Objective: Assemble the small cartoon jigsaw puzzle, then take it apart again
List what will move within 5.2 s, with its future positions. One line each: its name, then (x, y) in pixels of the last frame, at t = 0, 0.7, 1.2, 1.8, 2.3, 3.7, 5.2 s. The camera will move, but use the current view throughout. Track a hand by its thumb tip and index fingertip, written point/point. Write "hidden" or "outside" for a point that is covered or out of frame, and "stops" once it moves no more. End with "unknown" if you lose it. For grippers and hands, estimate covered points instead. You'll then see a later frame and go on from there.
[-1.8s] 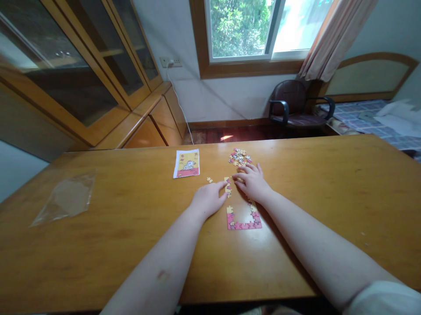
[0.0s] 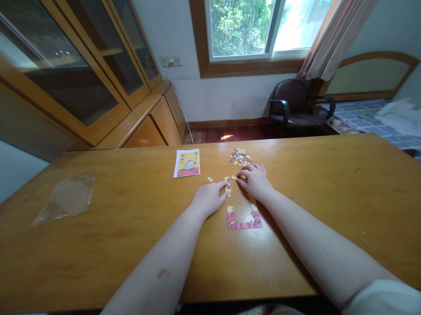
right hand: (236, 179)/(237, 177) (239, 183)/(238, 183) (241, 181)/(237, 181) (237, 182)/(236, 180) (236, 183)/(237, 182) (234, 182)/(235, 183) (255, 171)/(249, 170)

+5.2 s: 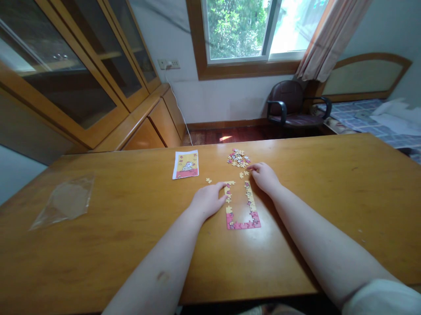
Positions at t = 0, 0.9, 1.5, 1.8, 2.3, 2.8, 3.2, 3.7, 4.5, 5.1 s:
yellow puzzle edge piece: (246, 173) (247, 176) (247, 177) (247, 177) (246, 176) (243, 177) (236, 181) (236, 181) (235, 183) (235, 185)
right hand: (254, 171)/(247, 170) (249, 176)/(248, 176) (251, 178)/(251, 177) (249, 178)/(250, 178) (247, 178)/(247, 178) (244, 179)/(245, 177) (241, 180)/(239, 179) (238, 181)/(236, 181) (237, 183)/(236, 184) (243, 177)/(245, 178)

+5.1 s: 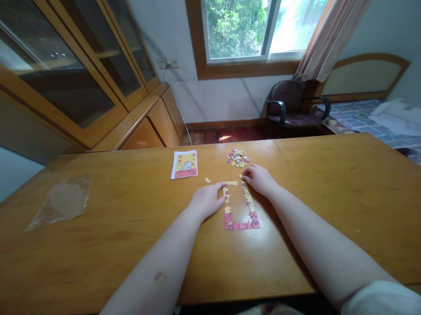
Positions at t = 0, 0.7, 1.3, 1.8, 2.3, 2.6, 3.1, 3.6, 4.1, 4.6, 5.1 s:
yellow puzzle edge piece: (241, 176) (241, 177) (238, 183) (238, 184) (238, 184) (239, 184) (238, 184) (237, 185) (237, 186) (236, 185) hidden
right hand: (242, 177)/(244, 177) (242, 178)/(243, 177) (239, 183)/(238, 183) (240, 182)/(239, 182) (241, 180)/(240, 181) (243, 184)/(240, 181) (241, 183)/(240, 182) (239, 187)/(237, 185) stops

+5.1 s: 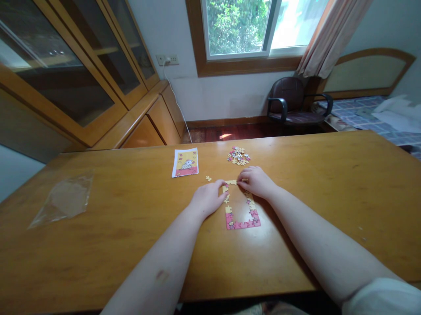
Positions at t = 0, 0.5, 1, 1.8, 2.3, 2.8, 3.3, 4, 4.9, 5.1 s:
yellow puzzle edge piece: (209, 179) (209, 179) (210, 181) (212, 184) (215, 182) (226, 183) (228, 181) (228, 181) (229, 196) (228, 201)
left hand: (227, 193)/(225, 186) (227, 193)/(225, 186) (211, 184)/(208, 179) (212, 186)/(211, 186) (216, 184)/(217, 183) (226, 184)/(223, 182) (227, 185)/(225, 182) (227, 183)/(223, 184) (219, 183)/(221, 183) (224, 192)/(222, 189)
right hand: (238, 183)/(239, 184) (241, 180)/(240, 182) (239, 179)/(238, 181) (230, 195)/(227, 193) (242, 171)/(239, 172) (230, 187)/(229, 185) (229, 184)/(231, 186) (231, 184)/(233, 185) (234, 196)/(233, 198) (235, 201)/(233, 204)

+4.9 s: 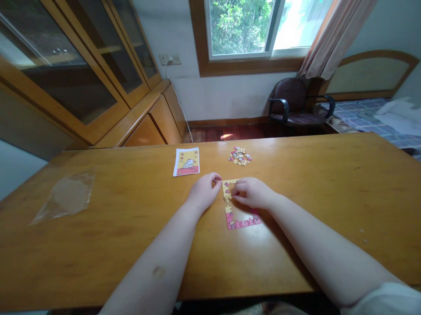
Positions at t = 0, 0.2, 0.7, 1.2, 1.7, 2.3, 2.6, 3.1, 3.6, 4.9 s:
left hand: (220, 183)/(222, 183) (225, 192)/(223, 189) (226, 195)/(223, 194) (229, 210)/(225, 200) (227, 210)/(226, 201) (227, 208)/(227, 201) (227, 206)/(226, 201) (225, 202)/(226, 201) (228, 201)/(227, 193) (227, 197)/(224, 182)
right hand: (235, 196)/(234, 198) (235, 201)/(233, 204) (235, 203)/(236, 206) (236, 203)/(236, 204) (236, 202)/(236, 205) (233, 201)/(232, 201) (233, 201)/(232, 201) (233, 200)/(234, 200) (240, 182)/(241, 184) (247, 178)/(246, 180)

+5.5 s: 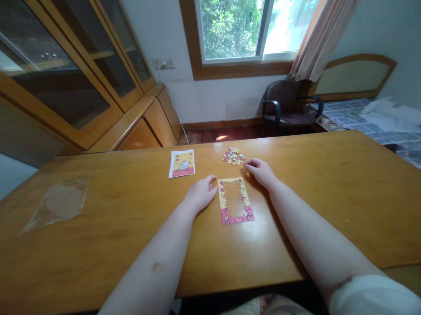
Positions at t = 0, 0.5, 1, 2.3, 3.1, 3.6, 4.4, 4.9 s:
pink patterned puzzle piece: hidden hidden hidden hidden (242, 157) (239, 166) (244, 165) hidden
left hand: (218, 187)/(216, 180) (215, 194)/(218, 180) (216, 196)/(218, 179) (220, 189)/(218, 181) (216, 166)/(215, 168) (222, 173)/(223, 171) (222, 172)/(224, 171) (235, 181)/(236, 171)
right hand: (245, 167)/(243, 167) (249, 192)/(243, 178) (248, 197)/(240, 176) (247, 177)/(246, 171) (247, 161)/(242, 159) (244, 169)/(239, 172) (250, 164)/(244, 166) (239, 168)/(235, 163)

